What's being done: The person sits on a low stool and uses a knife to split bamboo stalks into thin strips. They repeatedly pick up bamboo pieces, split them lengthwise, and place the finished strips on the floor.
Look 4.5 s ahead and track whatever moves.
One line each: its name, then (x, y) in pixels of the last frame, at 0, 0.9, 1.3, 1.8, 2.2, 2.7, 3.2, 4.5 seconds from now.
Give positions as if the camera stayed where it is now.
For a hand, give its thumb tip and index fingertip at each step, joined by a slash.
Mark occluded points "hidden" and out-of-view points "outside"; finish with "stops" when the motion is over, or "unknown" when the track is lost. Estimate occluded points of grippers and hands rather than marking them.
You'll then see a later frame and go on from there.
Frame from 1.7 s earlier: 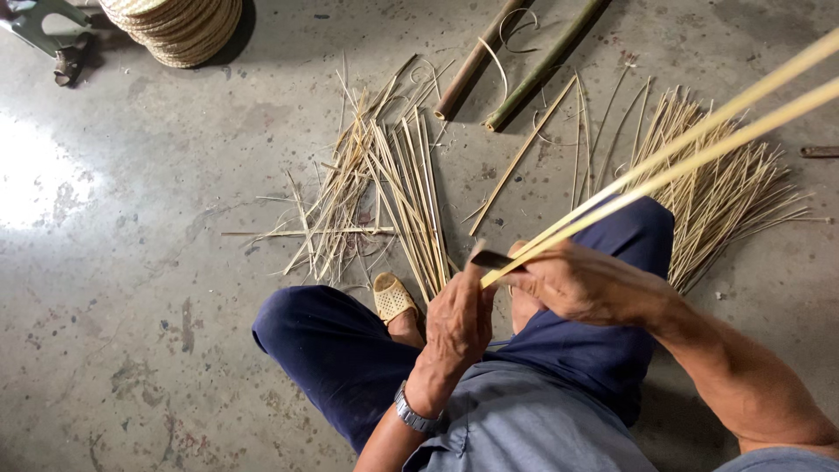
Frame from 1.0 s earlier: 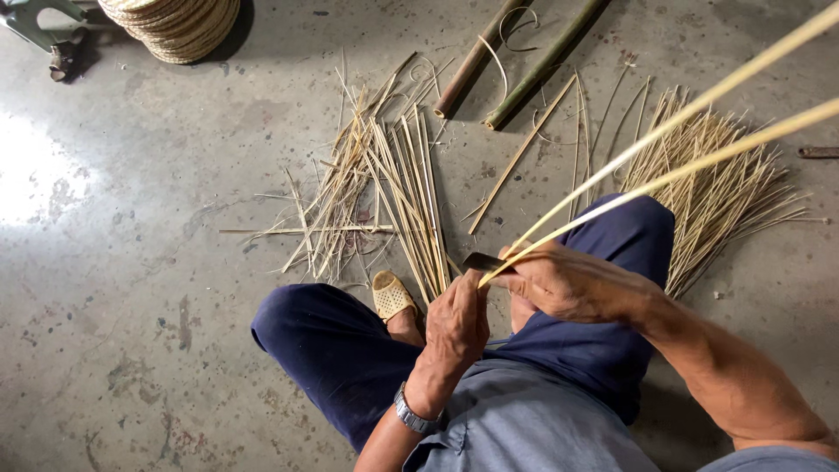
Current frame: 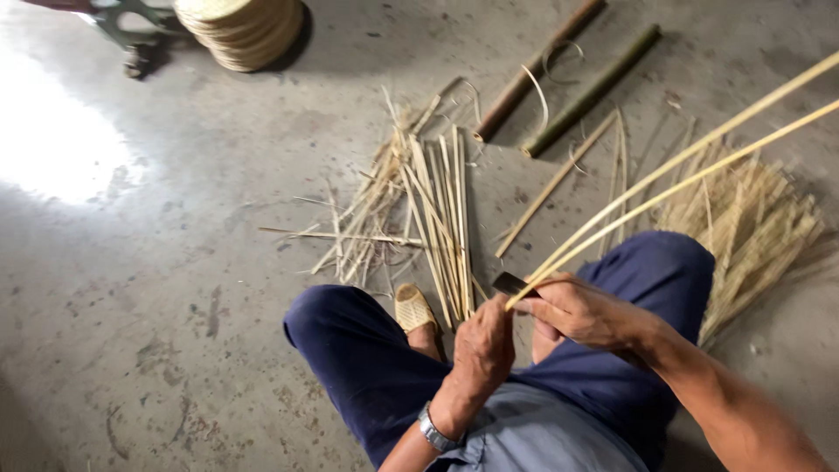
wooden-handled knife: (516, 286) (577, 325) (548, 300) (539, 307) (555, 301) (552, 315) (545, 314) (610, 302)
long bamboo strip: (662, 194) (660, 145) (524, 162) (521, 165) (460, 167) (429, 173) (442, 169) (526, 254)
thin curved bamboo strip: hidden hidden hidden (538, 159) (548, 188) (530, 199) (502, 223) (494, 227)
left hand: (508, 312)/(511, 294) (512, 306)/(512, 292) (513, 298)/(523, 292) (500, 295)/(503, 295) (469, 288)/(472, 288) (455, 281)/(460, 278) (473, 295)/(477, 292) (510, 281)/(516, 256)
right hand: (524, 304)/(514, 311) (535, 283)/(535, 299) (519, 267)/(519, 267) (509, 276)/(513, 278) (527, 270)/(530, 274) (522, 279)/(526, 283) (509, 276)/(508, 269) (600, 253)/(585, 254)

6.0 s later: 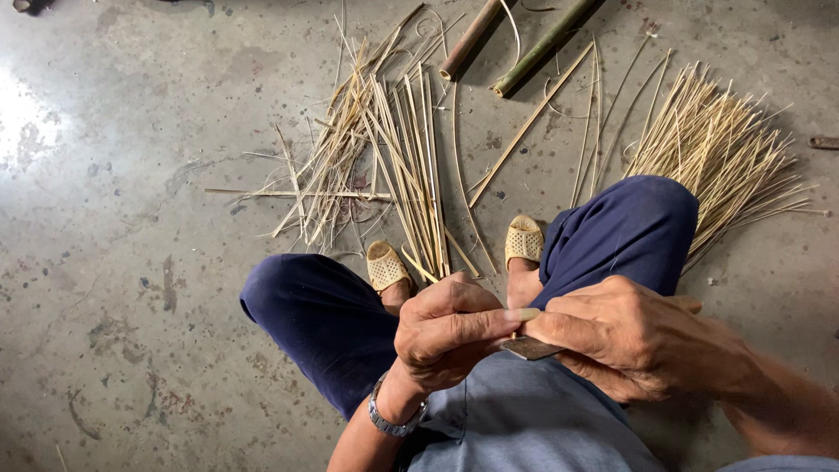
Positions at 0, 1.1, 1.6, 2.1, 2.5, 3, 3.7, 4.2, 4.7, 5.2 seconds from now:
wooden-handled knife: (535, 347) (535, 349) (529, 350) (545, 341) (536, 336) (528, 333) (543, 319) (562, 305) (546, 313) (558, 294)
long bamboo strip: (514, 333) (514, 335) (515, 338) (509, 326) (516, 324) (558, 329) (599, 314) (635, 289) (631, 291) (625, 278)
left hand: (519, 338)/(514, 316) (521, 340)/(517, 316) (518, 339)/(521, 311) (498, 325)/(489, 298) (506, 335)/(499, 292) (503, 327)/(500, 301) (490, 315)/(487, 291) (478, 308)/(469, 278) (484, 308)/(481, 289) (475, 305)/(465, 275)
right hand: (556, 362)/(526, 332) (556, 362)/(531, 335) (550, 360)/(542, 336) (550, 355)/(536, 329) (555, 358)/(524, 329) (545, 352)/(519, 331) (547, 336)/(546, 326) (559, 326)/(538, 304) (540, 333)/(521, 305) (548, 314)/(525, 300)

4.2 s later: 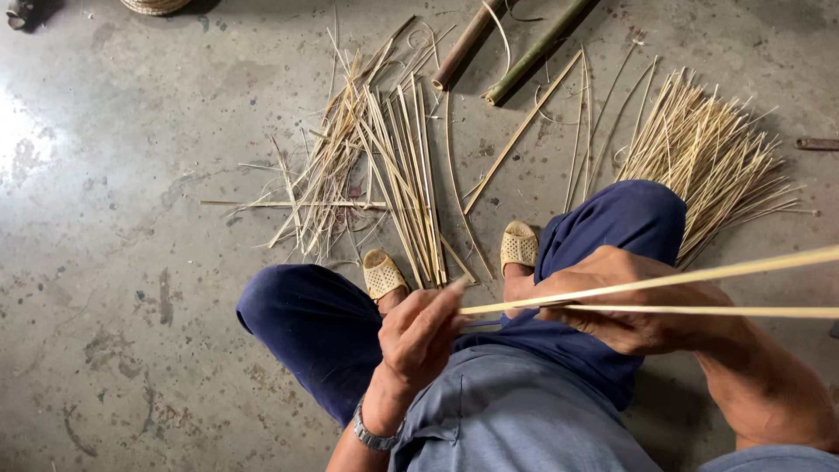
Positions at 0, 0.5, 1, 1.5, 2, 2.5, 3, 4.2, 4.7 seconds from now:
wooden-handled knife: (553, 305) (538, 314) (549, 295) (518, 309) (544, 288) (502, 295) (512, 285) (533, 251) (523, 273)
long bamboo strip: (623, 288) (620, 291) (614, 278) (614, 269) (614, 267) (616, 256) (628, 240) (631, 164) (485, 132)
left hand: (471, 310)/(462, 281) (477, 310)/(474, 291) (469, 307)/(458, 278) (480, 309)/(478, 288) (455, 306)/(451, 283) (482, 299)/(483, 273) (467, 307)/(466, 284) (465, 289)/(468, 280) (483, 280)/(482, 272)
right hand: (550, 326)/(530, 306) (533, 333)/(513, 306) (540, 315)/(517, 301) (517, 330)/(513, 311) (537, 310)/(511, 295) (508, 317)/(516, 305) (516, 309)/(509, 301) (516, 278)/(504, 275) (485, 257)/(483, 255)

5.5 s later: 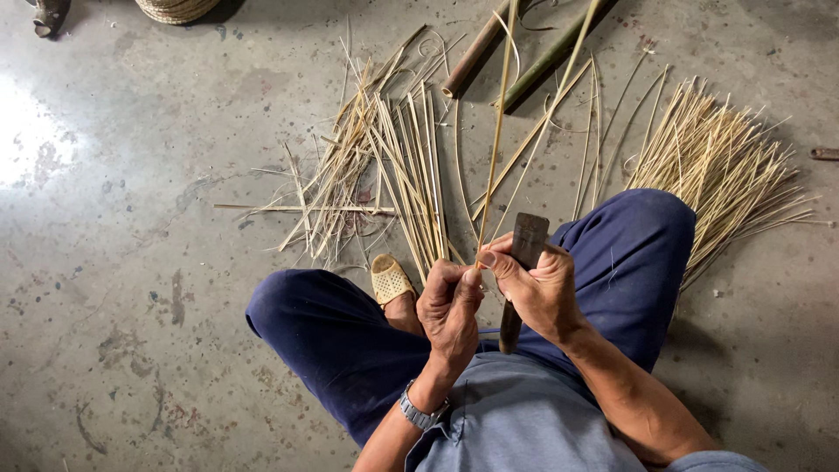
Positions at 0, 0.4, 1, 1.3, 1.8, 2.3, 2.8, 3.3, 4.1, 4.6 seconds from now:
wooden-handled knife: (519, 281) (517, 280) (640, 235) (674, 216) (640, 196) (493, 262) (527, 252) (514, 274) (586, 263) (594, 265)
long bamboo strip: (498, 131) (505, 131) (380, 99) (347, 110) (584, 141) (466, 49) (477, 127) (504, 217) (521, 235) (533, 263)
thin pale bamboo strip: (544, 125) (569, 124) (667, 132) (684, 105) hidden hidden hidden hidden hidden hidden
left hand: (473, 275)/(475, 282) (468, 272)/(470, 281) (408, 259)/(415, 263) (401, 262)/(405, 259) (469, 284)/(469, 284) (450, 180)/(450, 100) (490, 222)/(466, 140) (499, 245)/(488, 217) (517, 251)/(517, 236) (531, 282)/(528, 267)
right hand: (487, 256)/(486, 257) (486, 256)/(486, 257) (615, 192)/(621, 195) (649, 174)/(651, 180) (627, 156)/(608, 152) (451, 246)/(451, 242) (487, 254)/(480, 232) (472, 259)/(472, 248) (583, 217)/(563, 228) (583, 284)/(567, 265)

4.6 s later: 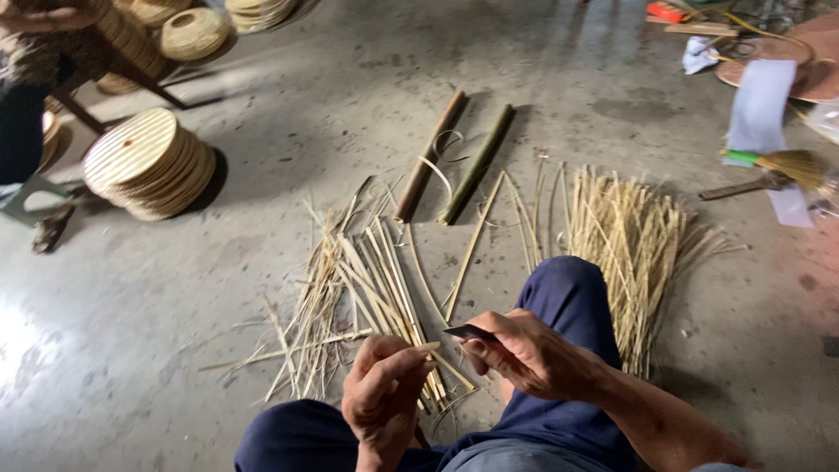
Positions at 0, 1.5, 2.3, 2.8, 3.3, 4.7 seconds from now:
wooden-handled knife: (477, 334) (464, 402) (468, 442) (474, 414) (473, 417) (470, 405)
long bamboo strip: (430, 346) (444, 394) (446, 421) (451, 407) (450, 410) (454, 399)
left hand: (436, 362)/(424, 350) (444, 396)/(429, 378) (452, 427)/(431, 407) (451, 413)/(434, 391) (450, 415)/(433, 393) (447, 410)/(434, 398)
right hand: (472, 352)/(459, 340) (487, 415)/(443, 382) (480, 427)/(442, 405) (494, 421)/(454, 392) (495, 426)/(452, 396) (497, 402)/(479, 393)

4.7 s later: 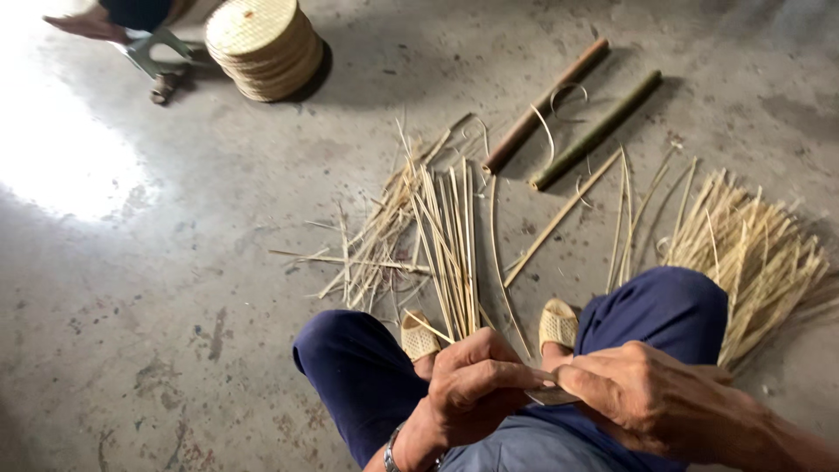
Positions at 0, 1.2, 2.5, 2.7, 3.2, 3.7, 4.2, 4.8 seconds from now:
wooden-handled knife: (556, 395) (537, 339) (543, 330) (565, 322) (544, 335) (561, 328) (536, 340) (561, 342)
long bamboo strip: (547, 384) (521, 340) (608, 333) (654, 326) (668, 332) (675, 324) (664, 347) (660, 339)
left hand: (540, 392)/(536, 377) (513, 351)/(515, 327) (527, 350)/(525, 321) (510, 345)/(510, 321) (526, 348)/(524, 335) (514, 346)/(516, 330) (530, 350)/(530, 337) (513, 356)/(510, 342)
right hand: (587, 405)/(572, 388) (540, 366)/(541, 349) (554, 356)/(548, 339) (573, 355)/(562, 331) (550, 360)/(552, 347) (570, 357)/(574, 344) (552, 362)/(550, 351) (570, 365)/(542, 347)

